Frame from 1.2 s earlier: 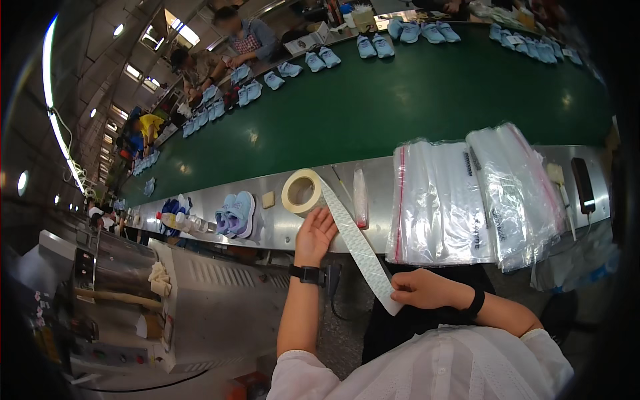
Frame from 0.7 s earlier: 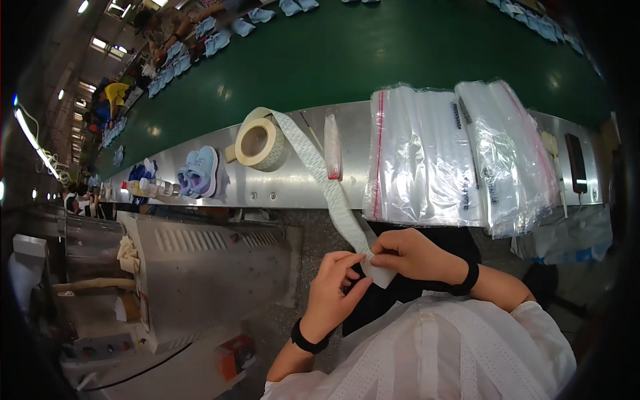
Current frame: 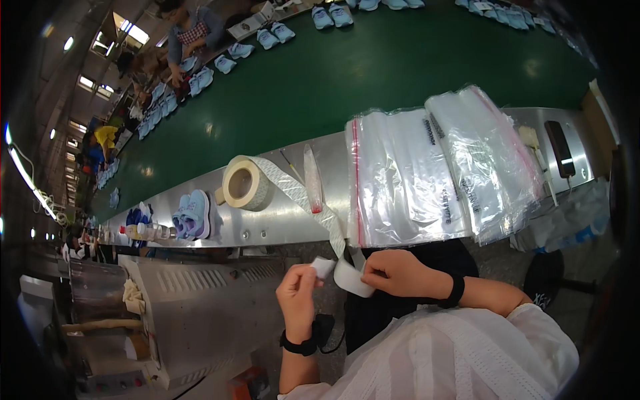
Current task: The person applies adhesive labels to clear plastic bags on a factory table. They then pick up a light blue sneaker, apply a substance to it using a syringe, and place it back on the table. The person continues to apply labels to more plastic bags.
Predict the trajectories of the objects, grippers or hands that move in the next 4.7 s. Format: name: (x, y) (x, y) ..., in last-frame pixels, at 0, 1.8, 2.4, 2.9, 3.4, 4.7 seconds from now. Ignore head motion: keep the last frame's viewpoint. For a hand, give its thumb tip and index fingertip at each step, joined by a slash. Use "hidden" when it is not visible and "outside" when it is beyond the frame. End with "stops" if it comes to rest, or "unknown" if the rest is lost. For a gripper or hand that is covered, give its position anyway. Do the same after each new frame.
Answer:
small white label: (322, 267) (368, 189) (351, 184) (351, 182) (348, 193) hidden
left hand: (314, 270)/(320, 270) (356, 190)/(372, 189) (343, 186)/(365, 182) (342, 185)/(373, 185) (334, 187)/(343, 181) (366, 209)/(368, 196)
right hand: (364, 283)/(370, 280) (393, 188)/(395, 195) (389, 187)/(389, 193) (383, 189)/(389, 192) (399, 185)/(399, 189) (457, 165)/(446, 170)

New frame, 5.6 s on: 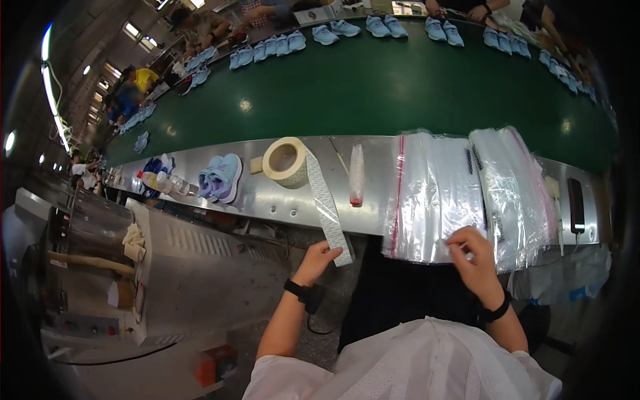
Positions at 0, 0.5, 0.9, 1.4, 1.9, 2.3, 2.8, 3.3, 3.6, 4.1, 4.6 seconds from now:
roll of white labels: (287, 163) (291, 160) (294, 157) stops
small white label: hidden hidden hidden (368, 260) (392, 229) (415, 203) (412, 200) (396, 197) (419, 183) (457, 187) hidden
left hand: (338, 247)/(342, 244) (342, 231)/(349, 229) (371, 271)/(370, 260) (358, 258)/(359, 259) (394, 237)/(391, 221) (405, 199)/(412, 200) (401, 195)/(414, 200) (385, 195)/(399, 196) (409, 168)/(431, 175) (454, 187)/(456, 188) (356, 225)/(373, 225)
right hand: (456, 246)/(453, 243) (384, 273)/(382, 272) (385, 266)/(384, 264) (383, 261)/(386, 259) (440, 238)/(440, 239) (421, 215)/(426, 215) (431, 206)/(429, 213) (439, 201)/(436, 206) (431, 205)/(429, 207) (467, 199)/(465, 189) (452, 234)/(453, 221)

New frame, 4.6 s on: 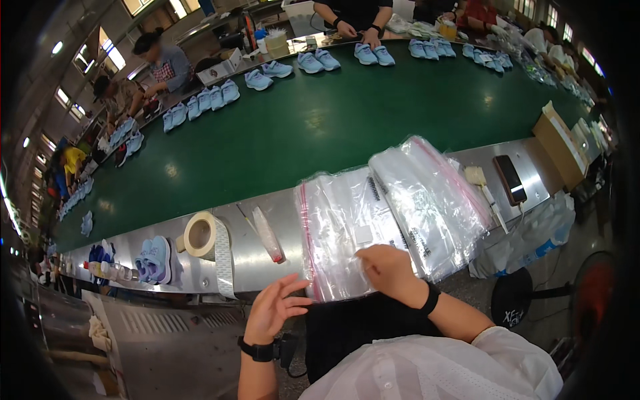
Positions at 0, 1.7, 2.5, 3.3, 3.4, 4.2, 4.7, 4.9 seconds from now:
clear plastic bag with red strip: (353, 234) (432, 204) stops
small white label: hidden (296, 308) (319, 301) (325, 244) (325, 244) (315, 248) (293, 250) (336, 231)
left hand: (275, 283)/(294, 277) (294, 309)/(296, 307) (307, 297)/(307, 286) (314, 243)/(333, 243) (310, 243)/(329, 241) (303, 245)/(326, 241) (284, 247)/(296, 244) (315, 223)/(336, 222)
right hand: (373, 264)/(369, 252) (302, 309)/(307, 306) (328, 324)/(336, 316) (345, 244)/(348, 249) (349, 242)/(348, 248) (341, 242)/(345, 248) (356, 235)/(354, 240) (346, 241)/(345, 245)

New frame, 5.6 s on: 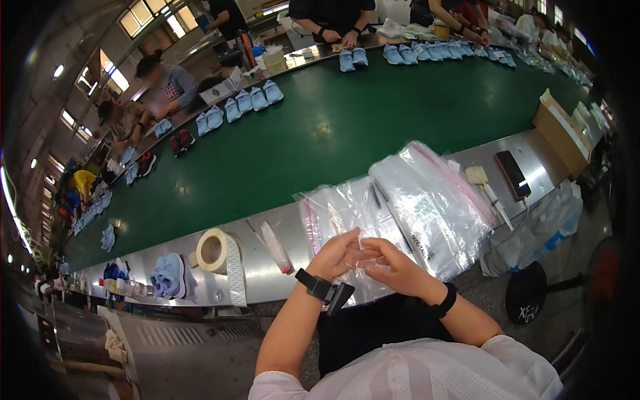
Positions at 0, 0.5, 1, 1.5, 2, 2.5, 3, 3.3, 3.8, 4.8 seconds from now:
clear plastic bag with red strip: (352, 237) (379, 227) (439, 210) (431, 210) stops
small white label: hidden hidden hidden hidden hidden (316, 328) (289, 314) (319, 293) (334, 259) (310, 264)
left hand: (352, 226)/(366, 235) (241, 304)/(256, 299) (261, 312)/(261, 307) (282, 304)/(294, 302) (223, 276)/(225, 272) (322, 334)/(320, 324) (290, 314)/(293, 308) (316, 292)/(319, 277) (324, 258)/(339, 253) (298, 263)/(319, 259)
right hand: (365, 273)/(361, 245) (426, 213)/(421, 217) (498, 219)/(497, 225) (314, 321)/(311, 314) (359, 343)/(357, 341) (323, 325)/(328, 321) (334, 337)/(340, 330) (350, 319)/(354, 314) (344, 259)/(352, 261) (361, 249)/(361, 253)

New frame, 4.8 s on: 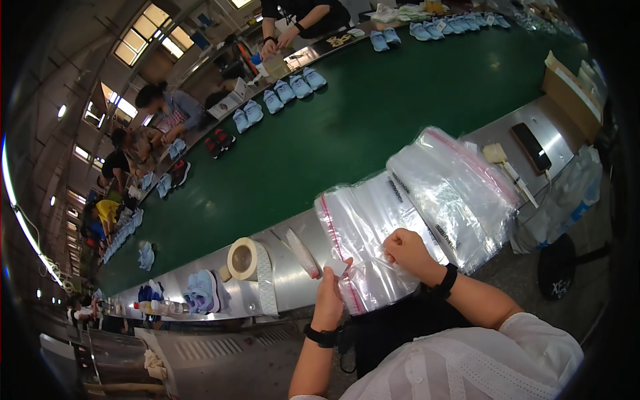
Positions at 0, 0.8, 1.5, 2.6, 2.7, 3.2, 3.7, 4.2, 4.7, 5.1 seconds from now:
clear plastic bag with red strip: (372, 242) (378, 236) (380, 241) (453, 196) stops
small white label: (337, 267) (386, 237) hidden hidden hidden hidden hidden hidden hidden hidden
small white label: hidden hidden hidden hidden hidden (349, 324) (329, 311) (355, 273) (354, 260) (352, 262)
left hand: (325, 267)/(346, 260) (386, 229)/(394, 227) (265, 315)/(278, 310) (307, 306)/(314, 299) (308, 306)/(314, 299) (353, 327)/(351, 323) (322, 312)/(326, 307) (345, 273)/(356, 263) (341, 261)/(365, 256) (338, 263)/(362, 263)
right hand: (386, 245)/(387, 250) (394, 237)/(391, 233) (425, 233)/(422, 230) (362, 332)/(361, 329) (363, 331)/(363, 328) (350, 323)/(356, 322) (362, 333)/(369, 328) (377, 275)/(381, 268) (378, 254)/(380, 260) (374, 254)/(379, 256)

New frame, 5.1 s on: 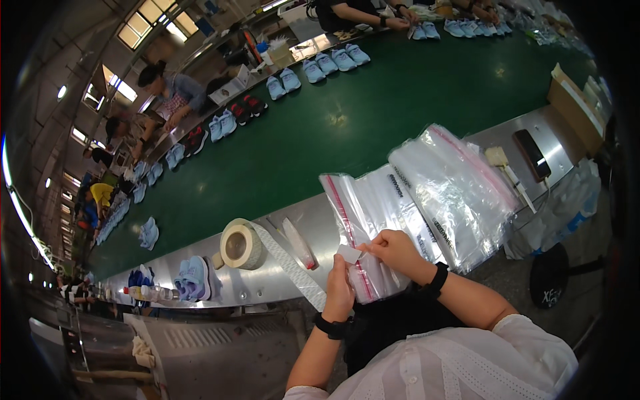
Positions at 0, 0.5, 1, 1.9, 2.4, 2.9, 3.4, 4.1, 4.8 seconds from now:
roll of white labels: (243, 245) (243, 245) (243, 245) (243, 245) (243, 245) (240, 248) (237, 251) (232, 253) (239, 247)
clear plastic bag with red strip: (378, 230) (373, 235) (373, 233) (377, 229) (380, 230) (456, 195) stops
small white label: (349, 254) (327, 261) (336, 256) (390, 220) hidden hidden hidden hidden hidden
small white label: hidden hidden hidden hidden hidden hidden hidden (335, 316) (344, 292)
left hand: (335, 254)/(359, 256) (320, 261)/(343, 252) (325, 256)/(346, 246) (387, 220)/(393, 218) (310, 266)/(335, 257) (277, 313)/(274, 308) (307, 307)/(314, 299) (336, 318)/(322, 307) (326, 293)/(335, 285)
right hand: (371, 247)/(376, 250) (374, 244)/(377, 249) (373, 242)/(376, 245) (395, 226)/(392, 221) (384, 275)/(381, 262) (511, 205)/(507, 210) (362, 309)/(358, 303) (346, 308)/(345, 306) (369, 305)/(371, 303)

